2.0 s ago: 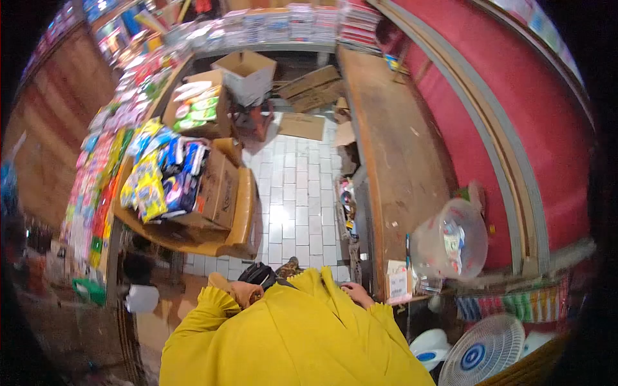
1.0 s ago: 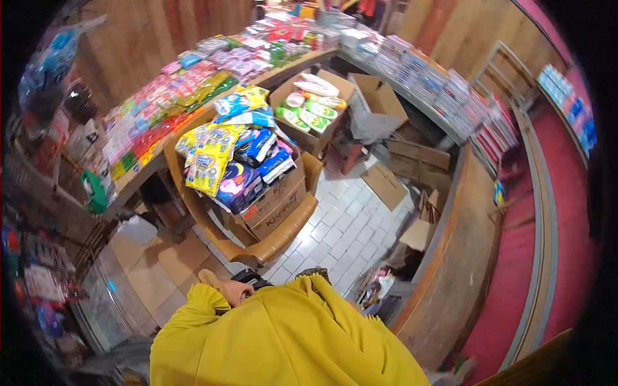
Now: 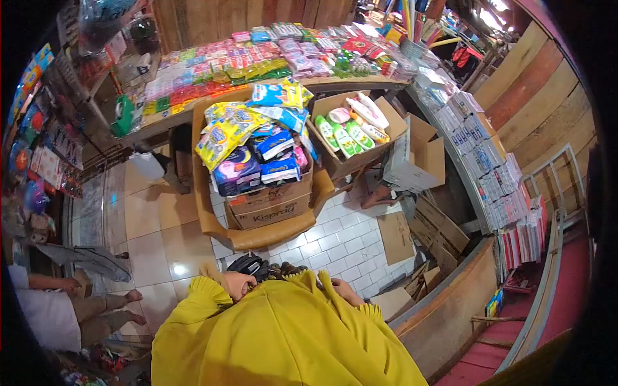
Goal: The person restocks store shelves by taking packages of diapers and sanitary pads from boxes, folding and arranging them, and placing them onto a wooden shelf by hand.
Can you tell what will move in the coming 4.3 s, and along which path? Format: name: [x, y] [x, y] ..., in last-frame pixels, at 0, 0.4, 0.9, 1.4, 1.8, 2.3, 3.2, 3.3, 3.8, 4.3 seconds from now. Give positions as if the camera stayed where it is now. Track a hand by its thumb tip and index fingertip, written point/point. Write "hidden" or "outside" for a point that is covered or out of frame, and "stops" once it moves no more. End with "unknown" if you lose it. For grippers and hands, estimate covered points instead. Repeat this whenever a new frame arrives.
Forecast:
blue and yellow diaper pack strip: [277, 96] [277, 96] [277, 96] [274, 92] [271, 80] [254, 138] [236, 160] [235, 163] [256, 149] [435, 205]
left hand: [240, 301]/[255, 288] [242, 264]/[254, 253] [237, 198]/[234, 187] [249, 173]/[244, 169] [247, 176]/[242, 170] [208, 169]/[207, 163] [158, 176]/[159, 174] [155, 182]/[155, 180] [161, 158]/[170, 157] [346, 131]/[349, 129]
right hand: [326, 284]/[325, 281] [325, 252]/[324, 249] [316, 166]/[313, 163] [294, 103]/[300, 103] [288, 86]/[290, 83] [226, 180]/[218, 173] [318, 153]/[320, 159] [315, 154]/[323, 157] [333, 160]/[330, 159] [463, 255]/[462, 250]

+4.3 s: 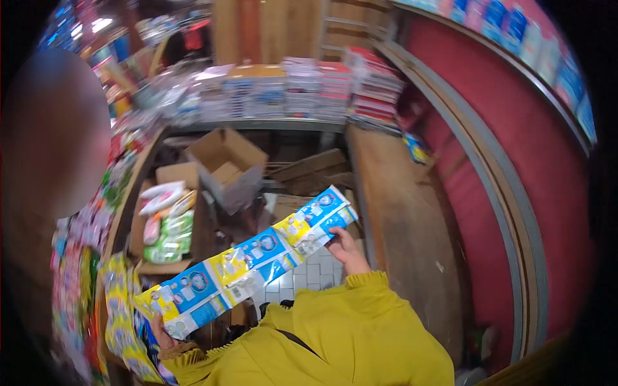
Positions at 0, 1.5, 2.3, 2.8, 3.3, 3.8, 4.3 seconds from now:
blue and yellow diaper pack strip: [249, 265] [394, 167] [393, 146] [390, 165] [390, 162] [398, 131] [406, 129]
left hand: [155, 314]/[156, 300] [377, 136]/[376, 134] [389, 116]/[393, 116] [380, 158]/[390, 158] [380, 144]/[389, 139] [372, 124]/[374, 117] [372, 128]/[374, 122]
right hand: [329, 230]/[327, 221] [400, 182]/[406, 178] [407, 176]/[411, 176] [400, 176]/[401, 178] [395, 170]/[401, 174] [405, 129]/[405, 131] [413, 125]/[415, 128]

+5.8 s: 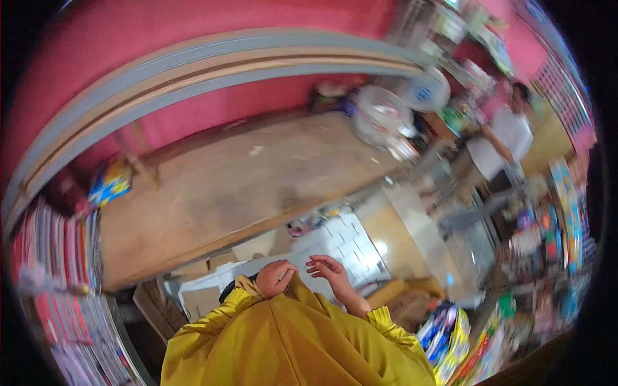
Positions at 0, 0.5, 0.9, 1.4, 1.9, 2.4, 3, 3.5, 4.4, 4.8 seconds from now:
yellow Sweety diaper pack strip: [454, 345] [454, 345] [454, 345] [456, 351] [449, 359] [464, 345] [470, 320] [478, 303] [316, 259] [212, 244]
left hand: [292, 271]/[295, 270] [388, 270]/[388, 275] [419, 262]/[417, 266] [427, 301]/[424, 305] [429, 317]/[427, 320] [466, 317]/[466, 312] [486, 267]/[483, 262] [492, 256]/[488, 254] [314, 284]/[304, 243] [209, 256]/[208, 241]
right hand: [318, 264]/[312, 258] [399, 284]/[395, 278] [426, 284]/[425, 279] [442, 375]/[444, 377] outside [455, 329]/[469, 326] outside [485, 354]/[490, 352] [322, 266]/[323, 252] [274, 244]/[274, 225]

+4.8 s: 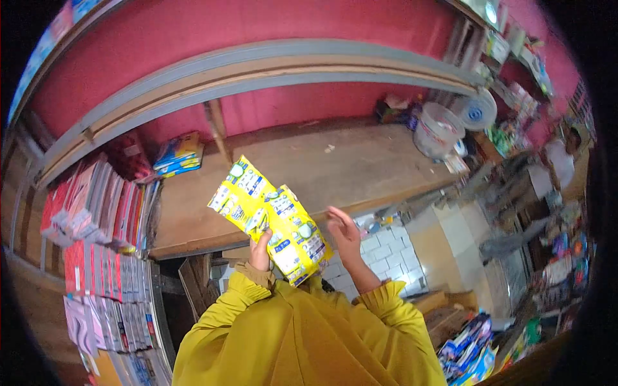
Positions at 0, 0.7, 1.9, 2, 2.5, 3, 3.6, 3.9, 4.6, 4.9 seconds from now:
yellow Sweety diaper pack strip: [273, 222] [270, 222] [245, 210] [231, 202] [318, 107] [411, 127] [406, 187] [427, 95] [368, 153] [370, 154]
left hand: [269, 231]/[269, 218] [275, 237]/[273, 224] [268, 228]/[275, 215] [243, 221]/[252, 198] [221, 244]/[226, 240] [263, 195]/[300, 199] [277, 179]/[304, 179] [314, 198]/[323, 192] [261, 174]/[251, 169] [316, 161]/[309, 149]
right hand: [331, 224]/[332, 208] [315, 266]/[316, 256] [250, 202]/[249, 169] [237, 191]/[242, 164] outside unknown

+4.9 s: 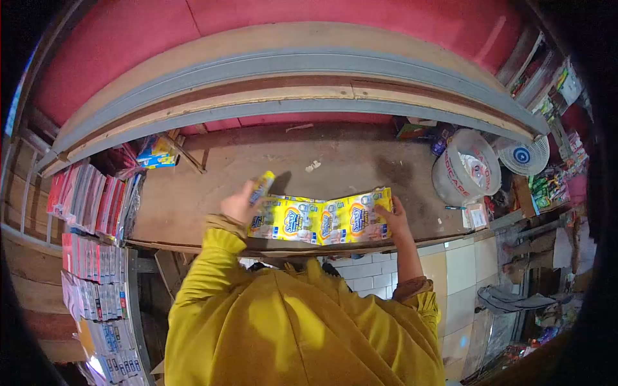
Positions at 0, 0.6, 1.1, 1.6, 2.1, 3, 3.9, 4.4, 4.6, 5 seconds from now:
yellow Sweety diaper pack strip: [319, 218] [311, 214] [280, 212] [284, 212] [283, 217] [266, 219] [245, 206] [236, 148] [218, 136] [219, 143]
left hand: [262, 200]/[255, 184] [293, 228]/[293, 225] [305, 254]/[305, 244] [254, 217]/[251, 220] [261, 225]/[256, 228] [236, 215]/[245, 212] [217, 205]/[216, 192] [157, 228]/[142, 212] [145, 247]/[130, 235] [144, 251]/[129, 241]
right hand: [376, 207]/[383, 196] [366, 205]/[377, 187] [263, 233]/[258, 208] [264, 242]/[251, 225] [323, 239]/[308, 224] [278, 237]/[263, 203] [261, 211]/[267, 201] [250, 148]/[246, 148] [227, 133]/[223, 135] [225, 144]/[227, 148]

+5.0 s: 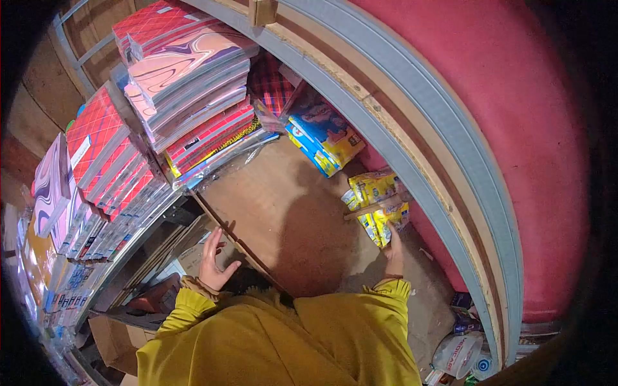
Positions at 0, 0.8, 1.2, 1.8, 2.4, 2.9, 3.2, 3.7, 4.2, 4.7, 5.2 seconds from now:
yellow Sweety diaper pack strip: [378, 205] [369, 196] [357, 191] [364, 195] [365, 190] [365, 190] [365, 190] [365, 190] [365, 190] hidden hidden
left hand: [239, 264]/[221, 230] [248, 246]/[240, 218] [259, 243]/[257, 219] [265, 246]/[267, 226] [260, 252]/[262, 232] [248, 262]/[250, 243] [279, 277]/[287, 261] [335, 371]/[352, 367] outside outside outside
right hand: [389, 222]/[382, 220] [409, 201]/[402, 198] [366, 172]/[373, 164] [391, 220]/[388, 219] [364, 237]/[364, 230] [330, 198]/[335, 192] [335, 248]/[336, 239] [353, 375]/[358, 369] outside outside outside

